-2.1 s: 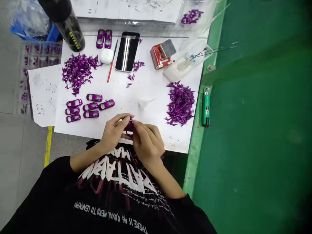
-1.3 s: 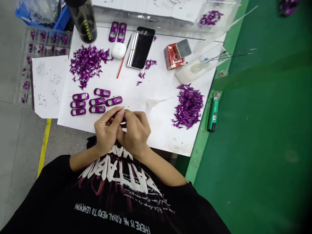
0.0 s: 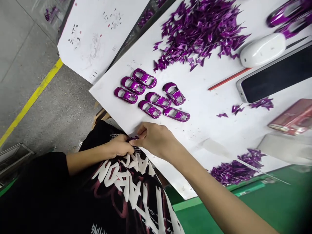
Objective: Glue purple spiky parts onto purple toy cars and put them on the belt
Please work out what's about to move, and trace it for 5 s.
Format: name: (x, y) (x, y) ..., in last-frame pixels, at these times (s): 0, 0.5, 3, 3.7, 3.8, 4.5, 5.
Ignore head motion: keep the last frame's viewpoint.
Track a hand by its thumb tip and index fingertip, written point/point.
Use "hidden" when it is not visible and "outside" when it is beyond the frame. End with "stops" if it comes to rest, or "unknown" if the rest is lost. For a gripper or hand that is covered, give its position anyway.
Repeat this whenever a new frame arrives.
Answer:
purple toy car shell: (133, 138) (133, 146) (248, 175) (177, 138) (171, 137) (195, 154) (206, 169)
small white glue bottle: (212, 147) (212, 147) hidden (227, 138) stops
left hand: (130, 153)/(128, 148) (135, 155)/(138, 148) (272, 200)/(268, 168) (199, 154)/(180, 131) (199, 154)/(175, 129) (225, 171)/(197, 142) (231, 193)/(218, 166)
right hand: (132, 142)/(139, 136) (133, 147)/(135, 142) unknown

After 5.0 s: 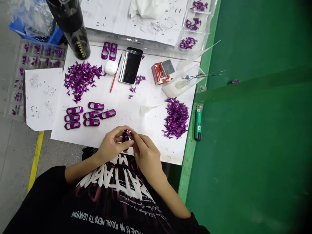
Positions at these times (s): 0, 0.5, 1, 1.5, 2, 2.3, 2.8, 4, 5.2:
purple toy car shell: (126, 136) (126, 134) (126, 137) (132, 144) (127, 132) stops
thin metal needle: hidden hidden hidden hidden (223, 73) (145, 130) (137, 127) (239, 139) (255, 161)
left hand: (135, 141)/(132, 131) (136, 140)/(131, 127) (131, 143)/(132, 118) (136, 151)/(132, 127) (127, 132)/(130, 125) (126, 131)/(129, 125) (126, 133)/(129, 125) (132, 132)/(129, 127) (133, 132)/(130, 126)
right hand: (134, 140)/(128, 130) (130, 139)/(129, 133) (130, 141)/(128, 134) (142, 141)/(137, 134) (235, 76)/(232, 68) (159, 127)/(164, 120) (145, 124)/(146, 120) (287, 152)/(288, 155) (279, 167)/(264, 174)

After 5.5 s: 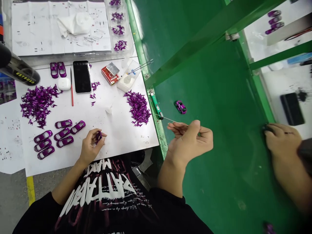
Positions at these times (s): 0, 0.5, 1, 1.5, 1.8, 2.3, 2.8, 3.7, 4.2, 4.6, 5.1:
purple toy car shell: (98, 136) hidden (68, 158) (79, 148) (72, 152) (70, 148) (192, 125) (207, 131) stops
purple toy car shell: (180, 107) (180, 107) (180, 107) (180, 107) (180, 107) (180, 107) (180, 107) (83, 147) (85, 142) stops
small white glue bottle: (108, 110) (108, 110) (108, 110) (108, 110) (108, 110) (108, 110) (108, 110) (110, 113) (126, 137) (116, 146) (116, 144)
thin metal needle: (171, 120) (129, 138) (125, 146) (131, 93) (134, 69) hidden hidden hidden hidden hidden hidden
left hand: (104, 137)/(101, 132) (117, 144)/(114, 133) (116, 145)/(113, 148) (103, 135)/(104, 138) (101, 136)/(101, 135) (90, 121)/(100, 117) (105, 133)/(100, 140) (95, 138)/(91, 133) (98, 139)/(96, 129) (97, 138)/(96, 128) (96, 137)/(96, 128)
right hand: (196, 119)/(192, 128) (153, 126)/(154, 137) (145, 137)/(147, 143) (175, 71)/(174, 80) (148, 53)/(148, 62) (99, 144)/(102, 134) (187, 119)/(194, 120) (106, 117)/(111, 110) (113, 130)/(121, 138) (104, 140)/(108, 148) (104, 139)/(109, 147)

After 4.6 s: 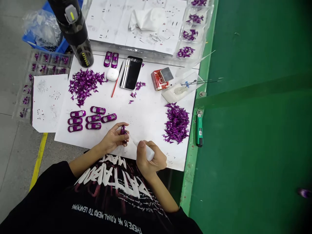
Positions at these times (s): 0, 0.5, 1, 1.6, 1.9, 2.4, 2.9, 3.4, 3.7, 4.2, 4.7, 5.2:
purple toy car shell: (124, 135) (123, 135) (125, 135) (136, 138) (139, 143) (145, 147) (141, 147) (121, 148) (94, 153) (96, 157) (97, 154) (91, 159)
small white glue bottle: (147, 151) (149, 151) (152, 116) (143, 116) stops
small purple spiky part: hidden hidden hidden (170, 140) (163, 147) (139, 138) hidden hidden hidden hidden hidden hidden
left hand: (131, 136)/(127, 125) (131, 135)/(127, 126) (131, 137)/(127, 126) (136, 139)/(130, 127) (134, 133)/(132, 129) (138, 134)/(137, 132) (137, 132)/(134, 132) (119, 136)/(120, 132) (107, 160)/(101, 138) (107, 164)/(109, 157) (108, 163)/(105, 157) (109, 160)/(104, 158)
right hand: (139, 141)/(141, 150) (141, 140)/(141, 150) (148, 116)/(151, 113) (168, 138)/(169, 143) (167, 143)/(168, 144) (139, 145)/(142, 137) (134, 143)/(134, 135) (119, 138)/(115, 135) (101, 154)/(102, 142) (102, 158)/(101, 153) (103, 156)/(104, 150) (100, 156)/(102, 151)

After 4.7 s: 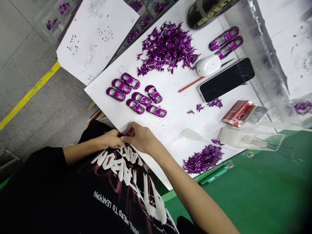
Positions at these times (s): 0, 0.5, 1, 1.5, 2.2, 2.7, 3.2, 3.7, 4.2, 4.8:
purple toy car shell: (124, 135) (122, 133) (144, 158) (172, 144) (179, 129) (182, 131) (180, 131) (179, 130) (173, 135) (172, 137)
small white glue bottle: (190, 135) (190, 135) (190, 135) (190, 135) (208, 176) (188, 166) (191, 166) (209, 163) (197, 128) (197, 128)
left hand: (125, 147)/(123, 140) (124, 144)/(121, 140) (145, 163)/(152, 157) (179, 157)/(185, 149) (194, 146)/(185, 126) (198, 147)/(188, 126) (194, 146)/(189, 126) (191, 142)/(189, 126) (181, 140)/(183, 131) (175, 141)/(184, 123)
right hand: (123, 138)/(129, 134) (122, 137)/(126, 133) (143, 165)/(152, 158) (201, 156)/(197, 154) (237, 166)/(233, 182) (205, 155)/(201, 165) (208, 155)/(199, 163) (234, 163)/(224, 157) (213, 130)/(199, 133) (169, 69)/(173, 68)

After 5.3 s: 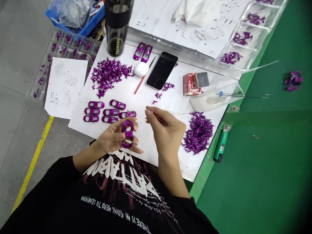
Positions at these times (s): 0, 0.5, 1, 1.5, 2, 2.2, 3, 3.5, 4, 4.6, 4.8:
purple toy car shell: (127, 134) (143, 132) (147, 134) (149, 134) (134, 144) (128, 150) (128, 153) (129, 154) (124, 159) (167, 141) (157, 128)
small purple spiky part: (147, 109) (164, 134) (172, 135) (155, 131) hidden hidden hidden hidden hidden hidden hidden
left hand: (126, 134)/(135, 120) (146, 134)/(150, 120) (154, 142)/(153, 123) (153, 140)/(154, 124) (140, 151)/(138, 124) (132, 157)/(128, 135) (132, 164)/(130, 161) (133, 164)/(133, 159) (129, 164)/(126, 159) (174, 150)/(178, 140) (160, 132)/(160, 132)
right hand: (145, 111)/(145, 108) (160, 138)/(164, 133) (166, 139)/(170, 131) (152, 139)/(151, 131) (138, 148)/(136, 136) (128, 153)/(127, 143) (126, 155)/(128, 149) (122, 154)/(129, 149) (123, 161)/(117, 151) (269, 157)/(256, 146) (259, 101)/(284, 92)

